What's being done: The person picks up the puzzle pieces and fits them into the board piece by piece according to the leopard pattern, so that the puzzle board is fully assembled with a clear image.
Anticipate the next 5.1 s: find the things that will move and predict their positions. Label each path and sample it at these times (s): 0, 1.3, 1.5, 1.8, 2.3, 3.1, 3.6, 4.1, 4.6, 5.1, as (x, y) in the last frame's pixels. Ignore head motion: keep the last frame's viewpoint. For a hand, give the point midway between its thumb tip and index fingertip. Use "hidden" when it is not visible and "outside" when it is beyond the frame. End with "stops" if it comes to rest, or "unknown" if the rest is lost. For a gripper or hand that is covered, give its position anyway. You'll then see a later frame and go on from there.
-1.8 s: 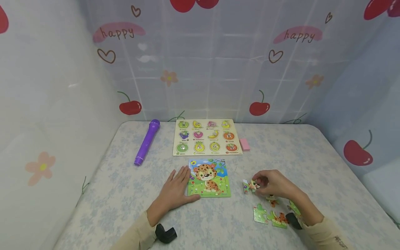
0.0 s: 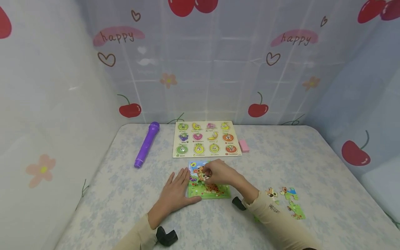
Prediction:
right hand: (206, 179) (201, 178) (201, 178) (201, 179) (201, 179) (211, 180) (230, 185) (252, 185) (268, 197) (273, 198)

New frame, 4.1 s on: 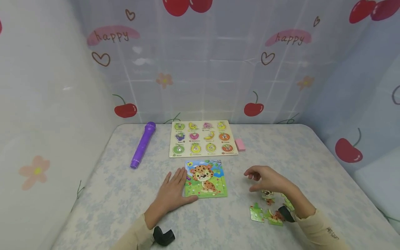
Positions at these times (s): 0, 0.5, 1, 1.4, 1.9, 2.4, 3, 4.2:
jigsaw piece with leopard face: (268, 197) (268, 197) (268, 193) (268, 194) (268, 193) (266, 192) (263, 190) (229, 180)
right hand: (248, 184) (264, 194) (269, 196) (269, 197) (269, 196) (267, 194) (264, 190) (232, 181)

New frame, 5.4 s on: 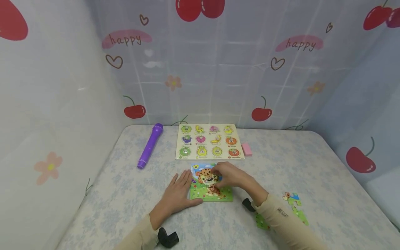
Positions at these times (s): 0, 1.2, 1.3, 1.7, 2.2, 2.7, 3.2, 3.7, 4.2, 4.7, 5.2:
right hand: (214, 180) (211, 180) (211, 181) (210, 182) (214, 178) (216, 180) (230, 180) (249, 182) (272, 188) (292, 196) (296, 200)

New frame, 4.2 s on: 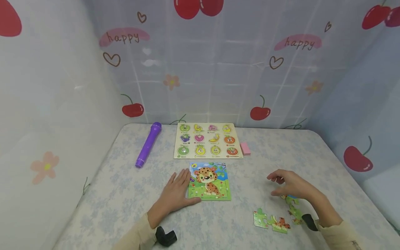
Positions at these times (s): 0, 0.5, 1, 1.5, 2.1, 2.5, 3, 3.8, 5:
right hand: (270, 187) (289, 195) (294, 199) (296, 201) (295, 201) (296, 202) (296, 202) (294, 205) (292, 206)

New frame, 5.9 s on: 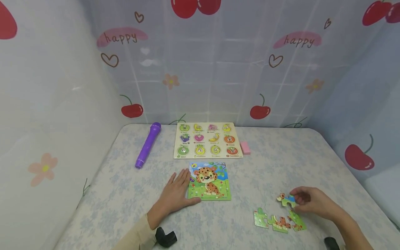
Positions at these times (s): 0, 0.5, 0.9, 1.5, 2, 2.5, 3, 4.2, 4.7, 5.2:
blue and green jigsaw piece: (287, 200) (273, 191) (258, 183) (234, 178) (222, 178) stops
right hand: (293, 202) (279, 194) (264, 185) (240, 180) (227, 179) (224, 179) (224, 179) (223, 180) (224, 179) (230, 179)

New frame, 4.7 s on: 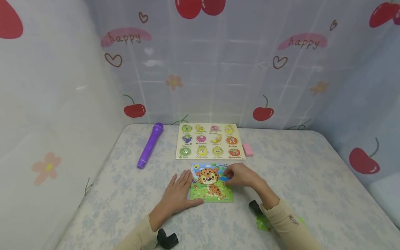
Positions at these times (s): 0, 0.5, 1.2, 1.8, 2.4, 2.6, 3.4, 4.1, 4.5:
green grass corner jigsaw piece: (262, 223) (262, 223) (262, 223) (262, 223) (263, 222) (263, 222) (256, 203) (248, 199) (239, 196)
right hand: (226, 181) (232, 181) (253, 199) (261, 217) (264, 223) (264, 224) (256, 204) (249, 199) (241, 196)

